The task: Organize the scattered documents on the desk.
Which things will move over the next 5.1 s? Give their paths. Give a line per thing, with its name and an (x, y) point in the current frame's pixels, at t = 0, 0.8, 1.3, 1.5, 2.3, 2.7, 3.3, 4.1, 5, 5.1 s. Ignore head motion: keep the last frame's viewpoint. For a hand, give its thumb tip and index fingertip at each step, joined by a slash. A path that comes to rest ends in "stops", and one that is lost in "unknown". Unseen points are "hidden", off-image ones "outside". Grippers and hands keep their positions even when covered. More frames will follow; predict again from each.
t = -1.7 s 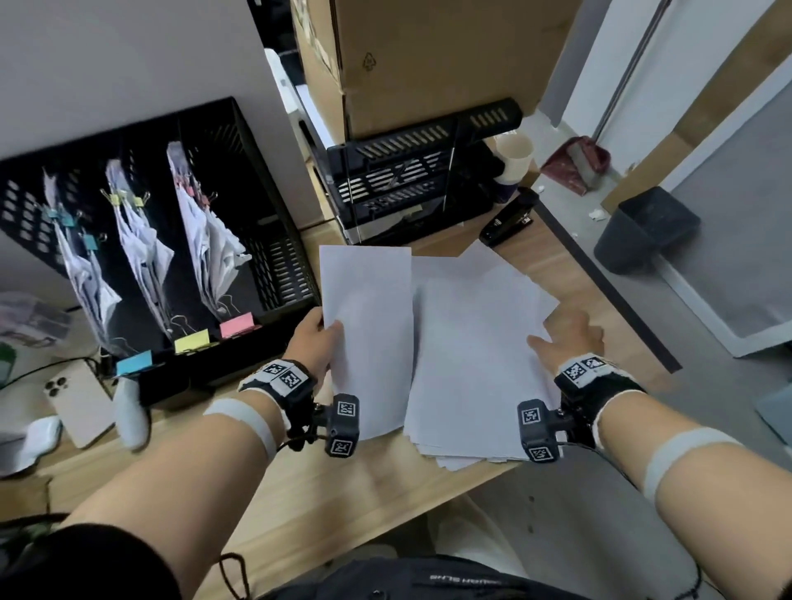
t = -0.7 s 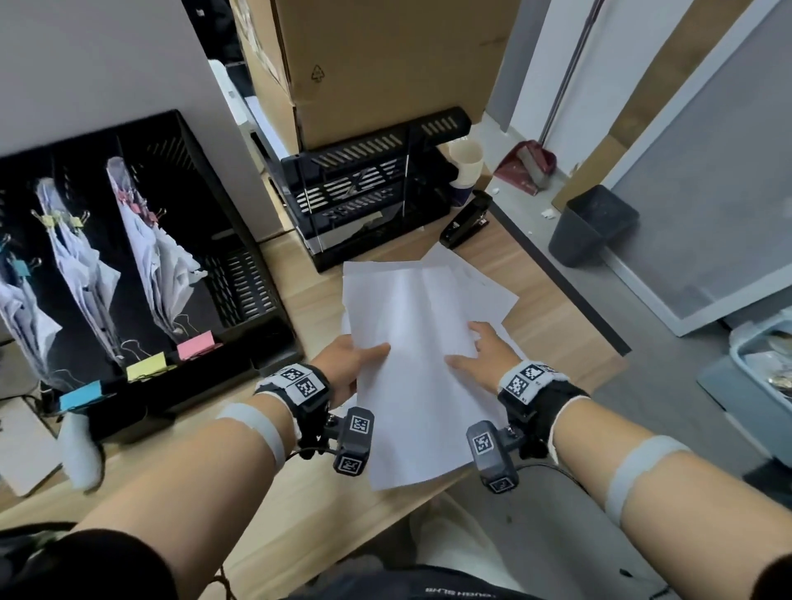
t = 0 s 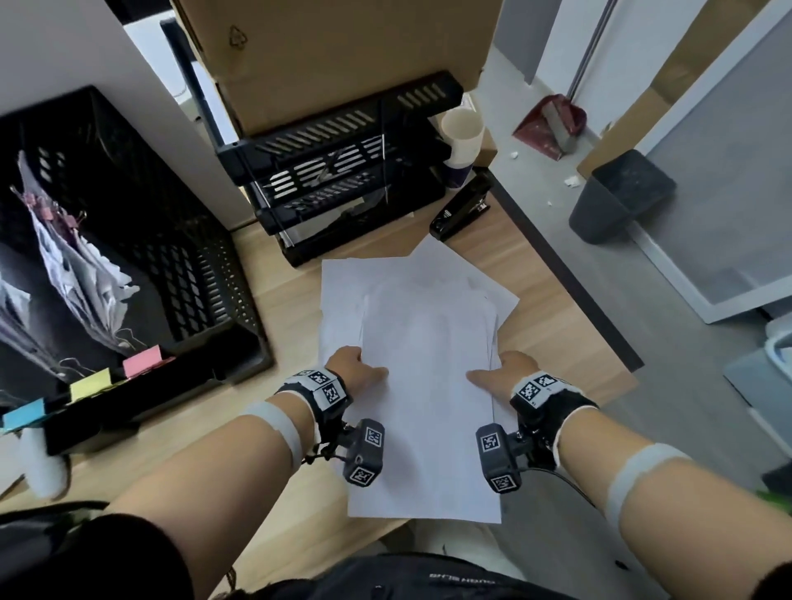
stack of loose white paper sheets: (424, 377) (424, 361) (417, 372) (421, 383) (385, 331) (347, 334) (345, 353) (359, 350) (418, 375) (420, 375)
left hand: (384, 369)/(376, 371) (400, 329)/(385, 309) (387, 339)/(381, 313) (388, 357)/(401, 339) (321, 306)/(331, 308) (288, 323)/(298, 301) (287, 335)/(294, 316) (291, 330)/(300, 336) (366, 345)/(360, 340) (374, 349)/(348, 331)
right hand: (465, 375)/(492, 368) (468, 360)/(486, 366) (463, 361)/(492, 352) (460, 367)/(479, 361) (435, 338)/(430, 325) (396, 362)/(399, 351) (425, 344)/(417, 303) (450, 327)/(466, 341) (493, 404)/(497, 396) (492, 397)/(510, 386)

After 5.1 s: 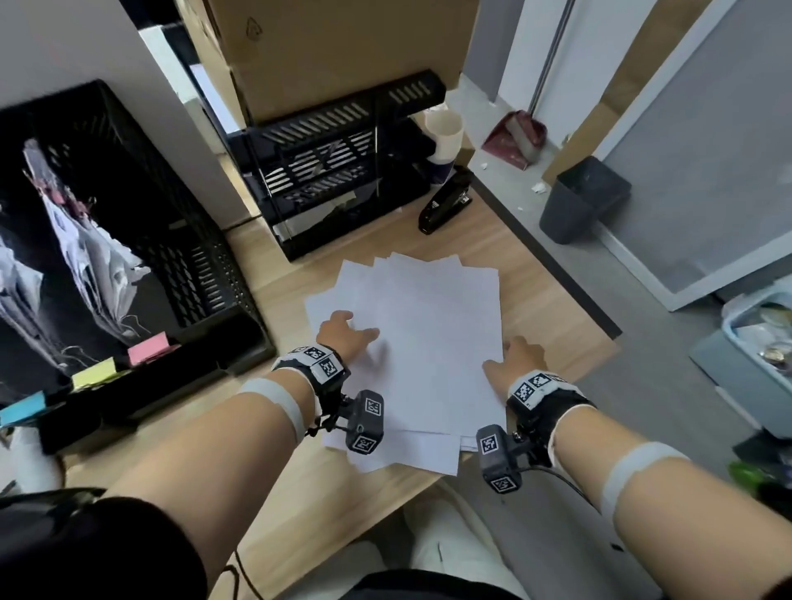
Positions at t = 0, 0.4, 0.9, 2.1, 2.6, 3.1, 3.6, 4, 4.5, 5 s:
stack of loose white paper sheets: (421, 353) (420, 359) (434, 363) (387, 354) (382, 262) (377, 294) (394, 278) (351, 287) (293, 313) (287, 232)
left hand: (376, 330)/(348, 317) (388, 344)/(372, 341) (417, 355)/(399, 321) (337, 322)/(335, 315) (327, 266)/(332, 229) (313, 299)/(312, 274) (295, 267)/(300, 259) (264, 249)/(266, 246) (199, 249)/(178, 262) (81, 186)/(179, 203)
right hand: (490, 367)/(505, 357) (476, 356)/(489, 341) (476, 350)/(485, 343) (417, 346)/(429, 348) (447, 260)/(448, 251) (442, 278)/(454, 257) (461, 239)/(460, 235) (401, 238)/(387, 192) (327, 252)/(317, 241) (345, 201)/(351, 206)

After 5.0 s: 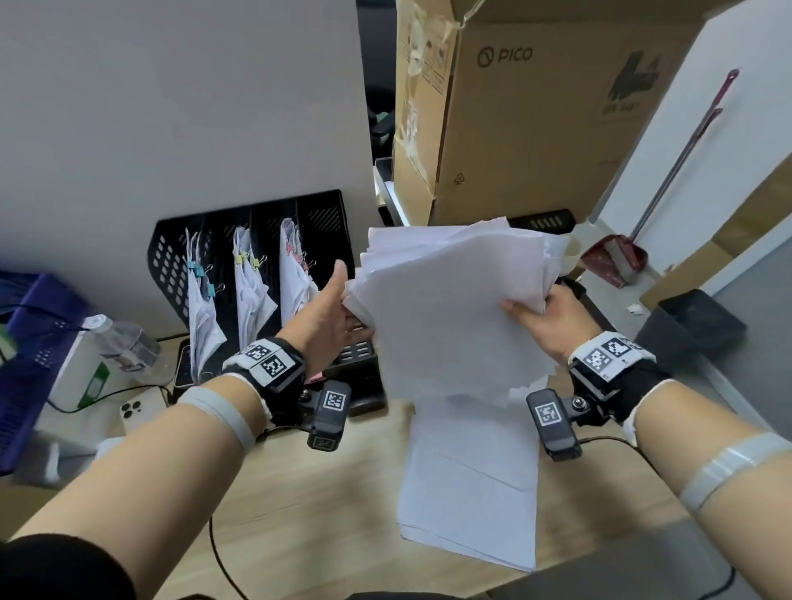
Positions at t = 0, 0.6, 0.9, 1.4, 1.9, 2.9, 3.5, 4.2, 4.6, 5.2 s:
stack of loose white paper sheets: (455, 313) (495, 314) (501, 365) (496, 432) (497, 426) (481, 379) (495, 342) (490, 343) (489, 317) (495, 331)
left hand: (346, 261)/(383, 279) (450, 323)/(439, 304) (466, 366)/(462, 348) (459, 405)/(455, 398) (461, 399)/(454, 382) (447, 362)/(429, 347) (459, 352)/(450, 330) (456, 339)/(437, 315) (454, 325)/(440, 306) (467, 331)/(432, 298)
right hand: (504, 300)/(504, 303) (551, 338)/(574, 310) (542, 390)/(543, 377) (539, 416)/(541, 425) (543, 407)/(548, 399) (531, 382)/(530, 367) (540, 367)/(545, 346) (539, 372)/(543, 345) (532, 337)/(538, 311) (547, 355)/(562, 308)

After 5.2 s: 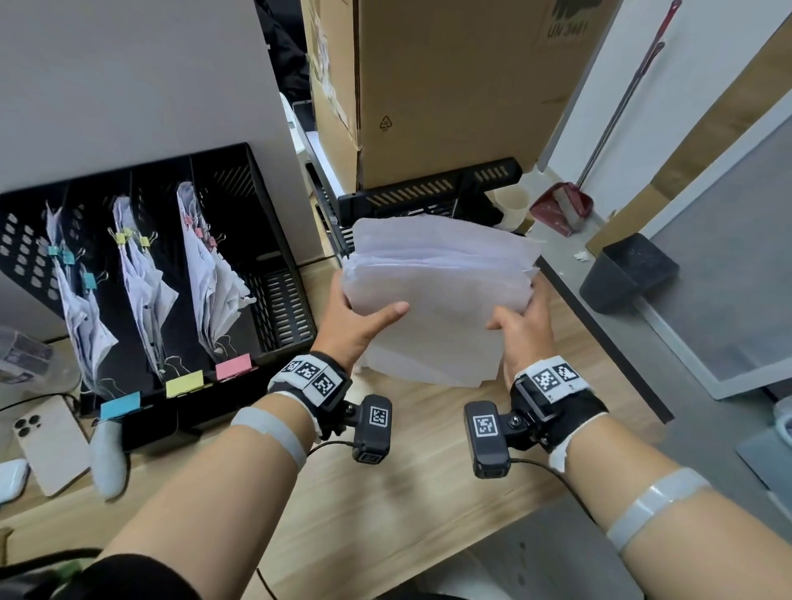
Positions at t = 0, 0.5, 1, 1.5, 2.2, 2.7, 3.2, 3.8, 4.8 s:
stack of loose white paper sheets: (438, 303) (439, 271) (435, 321) (434, 325) (372, 275) (320, 279) (285, 267) (246, 214) (241, 246)
left hand: (407, 305)/(368, 269) (397, 268)/(383, 245) (378, 258)/(371, 262) (368, 259)/(374, 268) (345, 276)/(345, 276) (274, 303)/(306, 259) (228, 310)/(248, 298) (246, 311)/(231, 271) (216, 303)/(231, 280)
right hand: (493, 325)/(508, 272) (493, 271)/(504, 230) (474, 308)/(503, 279) (483, 310)/(493, 293) (408, 344)/(443, 292) (305, 367)/(317, 278) (282, 345)/(295, 337) (266, 273)/(269, 265) (251, 286)/(266, 268)

